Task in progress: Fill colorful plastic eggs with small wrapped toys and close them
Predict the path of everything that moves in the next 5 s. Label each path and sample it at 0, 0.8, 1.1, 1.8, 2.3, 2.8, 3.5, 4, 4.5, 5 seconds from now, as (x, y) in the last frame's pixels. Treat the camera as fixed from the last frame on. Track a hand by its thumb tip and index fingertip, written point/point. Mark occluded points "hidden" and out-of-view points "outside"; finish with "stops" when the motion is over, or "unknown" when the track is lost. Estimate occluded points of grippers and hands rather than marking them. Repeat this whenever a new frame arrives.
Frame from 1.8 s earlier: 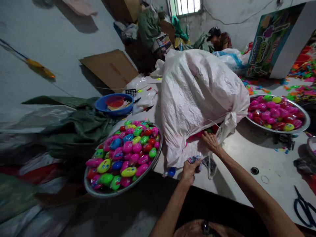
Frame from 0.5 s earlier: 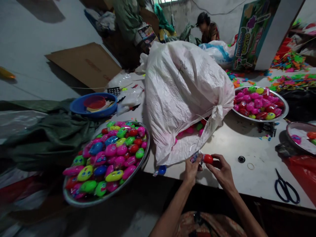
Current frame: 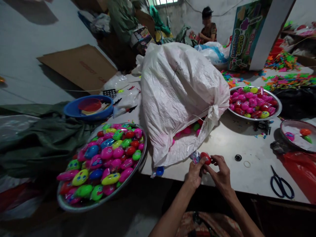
bunch of printed plastic wrappers: (196, 159) (180, 156) (179, 158) (186, 157) (190, 157) (194, 157) (185, 154) (178, 155) (184, 156) (189, 156)
pink plastic egg: hidden hidden (196, 135) (199, 152) (201, 156) (203, 156) hidden hidden hidden hidden
green plastic egg: (196, 126) (196, 126) (196, 126) (196, 126) (196, 126) (196, 126) (196, 126) (196, 138) (201, 151) (202, 155)
left hand: (206, 158)/(205, 160) (187, 153)/(186, 156) (186, 155)/(186, 153) (195, 155)/(193, 158) (196, 153)/(197, 157) (203, 156)/(204, 155) (191, 152)/(191, 152) (185, 154)/(183, 153) (191, 152)/(191, 156) (195, 152)/(195, 159)
right hand: (208, 165)/(211, 157) (193, 133)/(189, 133) (196, 139)/(195, 136) (204, 152)/(202, 149) (202, 161)/(204, 154) (206, 164)/(208, 158) (218, 152)/(215, 146) (196, 138)/(195, 134) (205, 150)/(204, 148) (205, 156)/(205, 151)

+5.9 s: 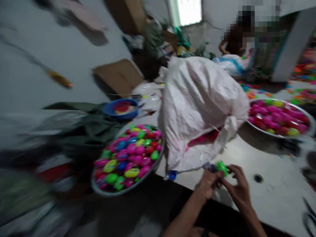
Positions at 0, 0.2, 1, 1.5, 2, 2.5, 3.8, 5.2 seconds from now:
bunch of printed plastic wrappers: (210, 167) (208, 166) (196, 162) (189, 161) (198, 163) (201, 164) (211, 168) (194, 159)
pink plastic egg: hidden hidden hidden (204, 144) (216, 164) (219, 169) (221, 170) hidden

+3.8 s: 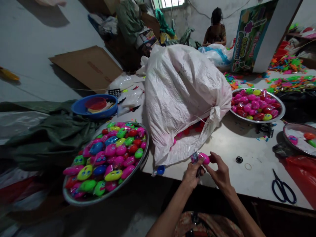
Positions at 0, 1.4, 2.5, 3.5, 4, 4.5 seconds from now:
bunch of printed plastic wrappers: (195, 158) (178, 153) (182, 156) (191, 157) (186, 154) (173, 155)
red plastic egg: hidden (194, 145) (199, 156) (198, 157) hidden hidden
left hand: (203, 158)/(204, 161) (185, 153)/(183, 156) (188, 152)/(186, 161) (201, 157)/(202, 156) (189, 150)/(190, 151) (180, 152)/(177, 152)
right hand: (207, 164)/(210, 152) (194, 144)/(194, 143) (200, 157)/(198, 151) (202, 162)/(204, 152) (257, 190)/(254, 179) (192, 135)/(193, 131)

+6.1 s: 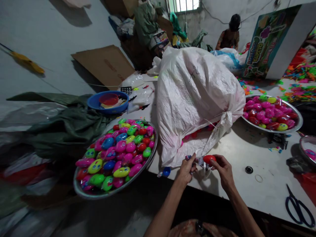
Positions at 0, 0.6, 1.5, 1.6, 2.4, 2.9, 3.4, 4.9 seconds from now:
bunch of printed plastic wrappers: (191, 159) (196, 159) (202, 161) (202, 161) (202, 164) (209, 181) (191, 161) (192, 160)
red plastic egg: (209, 160) (210, 161) (213, 162) (212, 162) (212, 170) (221, 173) hidden hidden
left hand: (196, 153)/(197, 160) (201, 153)/(199, 163) (212, 161)/(211, 162) (212, 161)/(210, 162) (209, 165)/(210, 167) (218, 171)/(217, 173) (196, 158)/(198, 159) (200, 157)/(200, 164)
right hand: (212, 160)/(212, 157) (212, 165)/(214, 161) (215, 169)/(218, 157) (214, 169)/(216, 159) (212, 178)/(210, 155) (220, 180)/(220, 157) (224, 167)/(224, 159) (207, 165)/(209, 161)

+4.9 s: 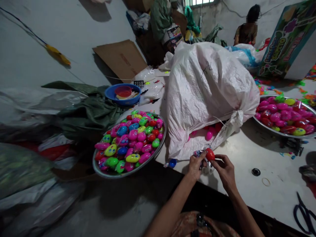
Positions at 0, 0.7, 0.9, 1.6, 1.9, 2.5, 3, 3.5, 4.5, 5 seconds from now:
bunch of printed plastic wrappers: (198, 155) (205, 157) (208, 160) (193, 156) (194, 154) (200, 154) (200, 155) (205, 156) (208, 163) (193, 153)
red plastic egg: (210, 155) (215, 157) (234, 171) hidden hidden hidden hidden hidden hidden hidden
pink plastic egg: (209, 136) (209, 136) (209, 136) (207, 149) (205, 158) (217, 155) (218, 156) (217, 159) (280, 213) hidden
left hand: (206, 152)/(205, 159) (216, 160)/(213, 163) (216, 161)/(216, 161) (202, 156)/(198, 157) (203, 153)/(200, 155) (209, 154)/(207, 157) (207, 151)/(206, 158) (215, 155)/(215, 155) (212, 156)/(213, 156) (201, 154)/(198, 154)
right hand: (213, 160)/(215, 157) (214, 162)/(218, 152) (237, 180)/(238, 168) (207, 136)/(208, 132) (208, 157)/(207, 153) (219, 156)/(221, 154) (217, 159)/(222, 154) (220, 164)/(223, 161) (276, 215)/(278, 207) (208, 131)/(205, 128)

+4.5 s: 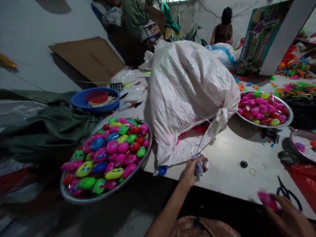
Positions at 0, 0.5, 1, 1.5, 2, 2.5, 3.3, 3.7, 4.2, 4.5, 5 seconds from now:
bunch of printed plastic wrappers: (198, 165) (183, 158) (188, 158) (188, 158) (192, 160) (195, 160) (195, 156) (198, 158) (200, 158) (192, 155) (181, 158)
pink plastic egg: hidden hidden (201, 152) (206, 158) (209, 159) (209, 160) (206, 160) (207, 159) (209, 158) hidden hidden
left hand: (202, 157)/(203, 157) (191, 157)/(188, 158) (197, 157)/(195, 158) (194, 153)/(193, 159) (197, 154)/(196, 161) (202, 157)/(202, 163) (207, 159)/(203, 151) (210, 159)/(208, 154) (210, 160)/(210, 159) (198, 151)/(200, 152) (188, 155)/(186, 156)
right hand: (264, 203)/(265, 195) (196, 131)/(193, 129) (203, 154)/(203, 153) (208, 160)/(208, 156) (214, 161)/(212, 157) (214, 163)/(213, 159) (210, 165)/(210, 161) (209, 166)/(211, 160) (214, 165)/(216, 158) unknown

